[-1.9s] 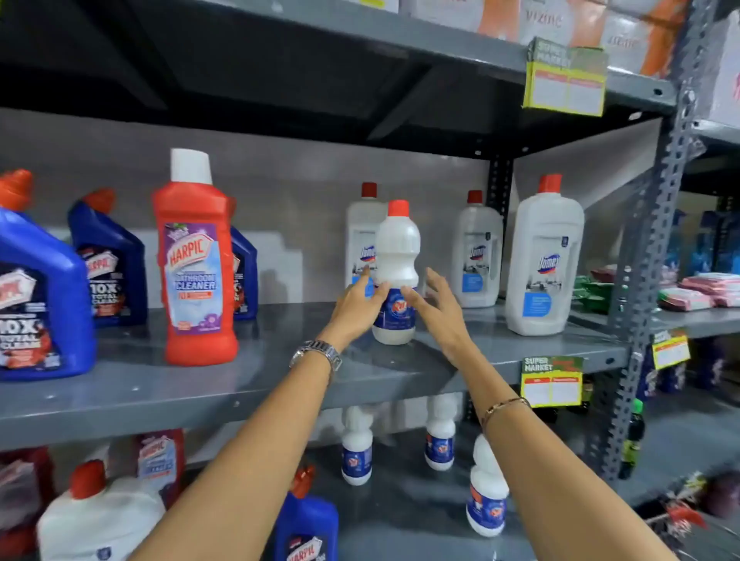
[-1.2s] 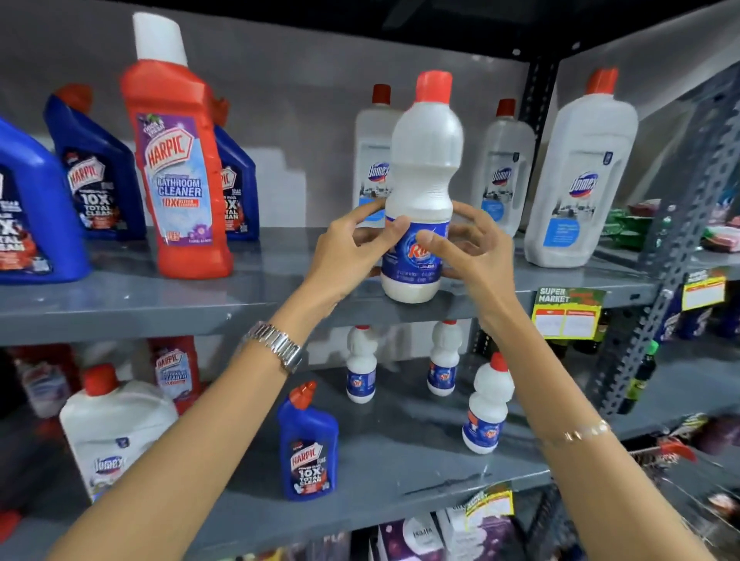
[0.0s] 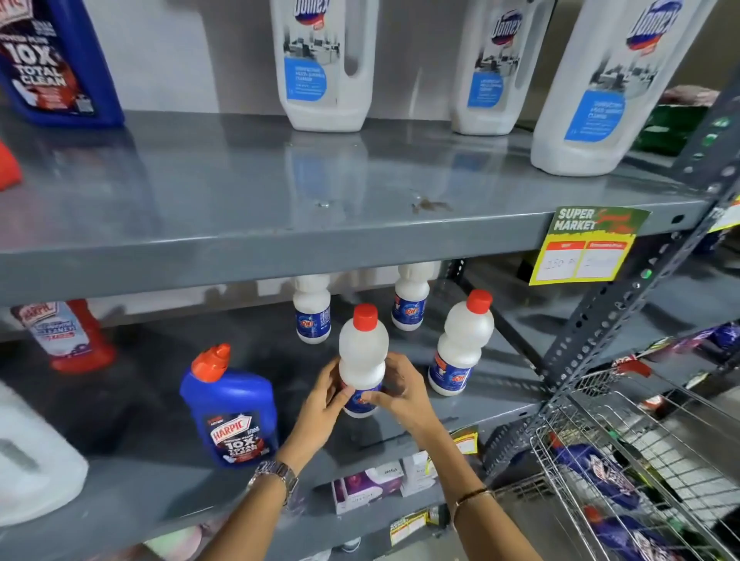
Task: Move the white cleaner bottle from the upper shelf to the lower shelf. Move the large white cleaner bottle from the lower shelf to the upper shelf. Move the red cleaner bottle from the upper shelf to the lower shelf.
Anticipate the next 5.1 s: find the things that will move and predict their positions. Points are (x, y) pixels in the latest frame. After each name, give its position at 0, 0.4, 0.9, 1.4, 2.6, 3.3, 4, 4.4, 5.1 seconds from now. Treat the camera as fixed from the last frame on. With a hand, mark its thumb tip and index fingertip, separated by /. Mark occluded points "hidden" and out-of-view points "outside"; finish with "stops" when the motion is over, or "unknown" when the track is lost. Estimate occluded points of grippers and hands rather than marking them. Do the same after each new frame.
large white Domex bottle: (29, 459) (29, 459) (29, 459) (1, 425) (53, 404) outside (408, 33) (405, 19) (428, 33)
red Harpic bathroom cleaner bottle: (7, 165) (7, 165) (7, 165) (7, 165) (7, 165) (7, 165) (7, 165) (7, 165) outside
left hand: (352, 389)/(339, 356) (345, 392)/(332, 361) (176, 478)/(165, 440) outside outside outside outside outside outside
right hand: (367, 399)/(377, 360) (365, 399)/(378, 356) (230, 458)/(256, 412) outside outside outside outside outside outside

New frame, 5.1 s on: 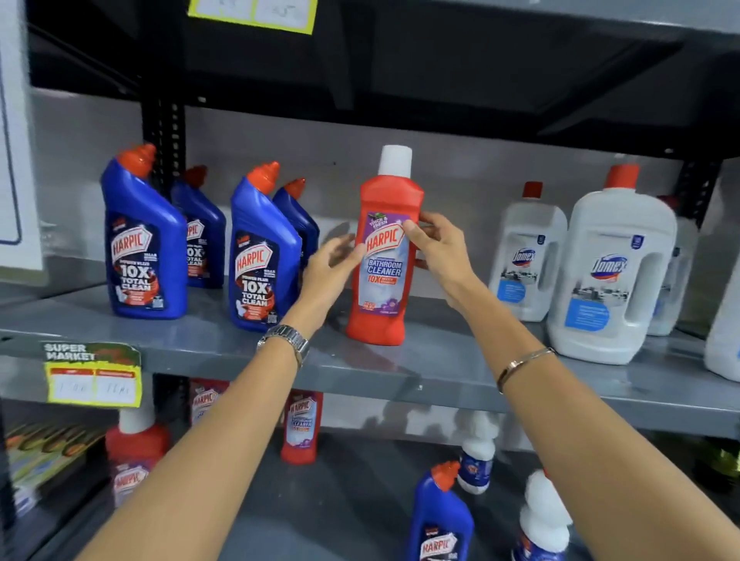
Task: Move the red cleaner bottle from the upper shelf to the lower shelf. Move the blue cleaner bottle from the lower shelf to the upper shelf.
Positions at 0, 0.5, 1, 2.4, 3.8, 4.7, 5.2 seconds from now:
red Harpic bathroom cleaner bottle: (385, 250) (374, 248) (287, 342) (263, 482) (265, 498) stops
blue Harpic toilet cleaner bottle: (439, 523) (439, 523) (439, 523) (439, 523) (437, 528) (353, 424) (371, 259)
left hand: (365, 245)/(360, 237) (345, 247)/(341, 238) (249, 356)/(252, 335) (241, 497)/(244, 478) (421, 538)/(408, 506) (333, 426)/(330, 375) (354, 243)/(352, 218)
right hand: (405, 223)/(411, 219) (396, 220)/(402, 214) (319, 320)/(331, 300) (279, 475)/(292, 457) (455, 537)/(463, 502) (369, 421)/(395, 381) (383, 243)/(397, 224)

